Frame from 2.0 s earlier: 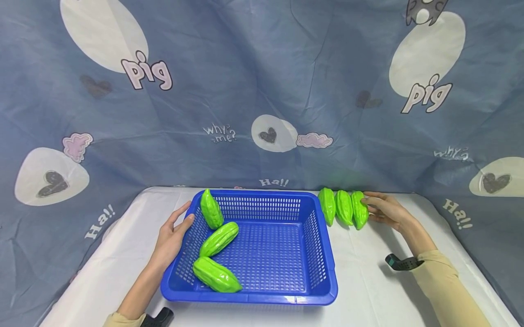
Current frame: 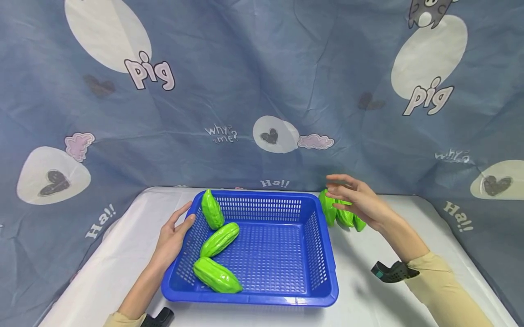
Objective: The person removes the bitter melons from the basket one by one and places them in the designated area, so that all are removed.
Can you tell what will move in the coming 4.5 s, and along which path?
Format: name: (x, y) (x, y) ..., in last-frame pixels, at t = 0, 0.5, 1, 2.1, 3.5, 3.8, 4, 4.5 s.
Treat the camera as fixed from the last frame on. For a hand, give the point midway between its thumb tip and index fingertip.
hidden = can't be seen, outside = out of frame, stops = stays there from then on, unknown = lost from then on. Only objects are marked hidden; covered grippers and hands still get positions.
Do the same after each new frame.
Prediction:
right hand: (322, 184) (298, 192) (270, 199) (230, 212) (225, 227) (220, 232) (219, 231) (218, 227)

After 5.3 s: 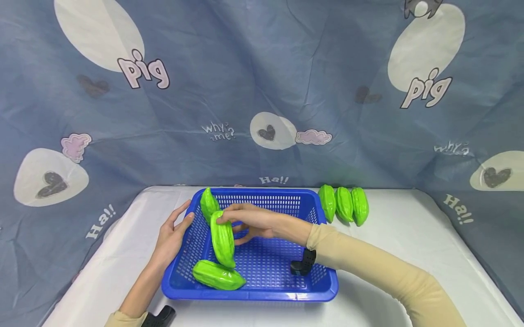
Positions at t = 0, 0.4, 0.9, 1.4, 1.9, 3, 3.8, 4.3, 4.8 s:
green bitter melon: (223, 240) (231, 238) (262, 226) (289, 210) (313, 205) (367, 196) (379, 200) (377, 204) (377, 208)
right hand: (212, 221) (221, 218) (248, 207) (280, 190) (304, 185) (362, 181) (376, 183) (375, 189) (373, 191)

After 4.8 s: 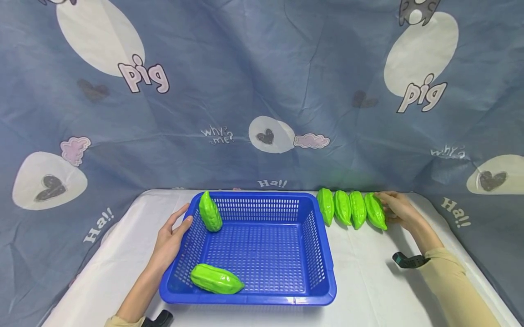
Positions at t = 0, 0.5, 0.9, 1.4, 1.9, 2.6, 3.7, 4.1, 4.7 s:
right hand: (372, 194) (373, 196) (374, 196) (371, 197) (371, 198) (374, 199) (378, 198) (376, 186) (339, 182)

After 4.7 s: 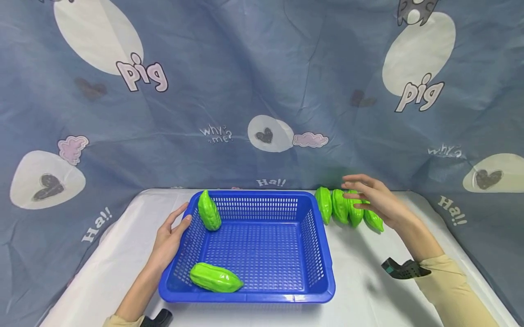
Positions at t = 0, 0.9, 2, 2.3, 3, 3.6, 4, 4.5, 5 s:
green bitter melon: (216, 278) (216, 278) (216, 278) (216, 278) (216, 278) (216, 278) (216, 278) (214, 271) (214, 258)
right hand: (338, 181) (272, 207) (224, 239) (218, 247) (207, 267) (207, 273) (208, 273) (205, 265) (207, 249)

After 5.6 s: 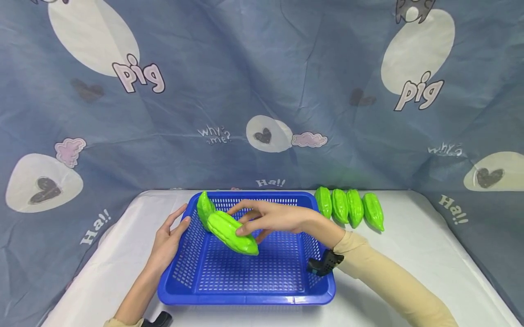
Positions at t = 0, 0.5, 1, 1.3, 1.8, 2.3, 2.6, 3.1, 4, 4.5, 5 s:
green bitter melon: (232, 233) (254, 217) (283, 206) (297, 199) (320, 197) (345, 192) (360, 190) (379, 193) (391, 205) (387, 209) (387, 210)
right hand: (228, 223) (251, 206) (282, 195) (297, 188) (321, 185) (345, 182) (360, 180) (381, 184) (391, 197) stops

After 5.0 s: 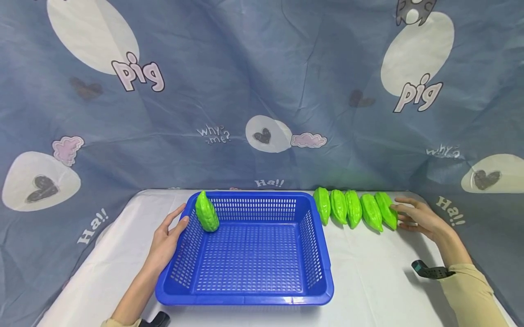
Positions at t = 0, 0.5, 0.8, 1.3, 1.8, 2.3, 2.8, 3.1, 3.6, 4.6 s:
right hand: (390, 202) (388, 198) (385, 196) (383, 197) (376, 194) (347, 192) (317, 191) (296, 196) (262, 205) (227, 207)

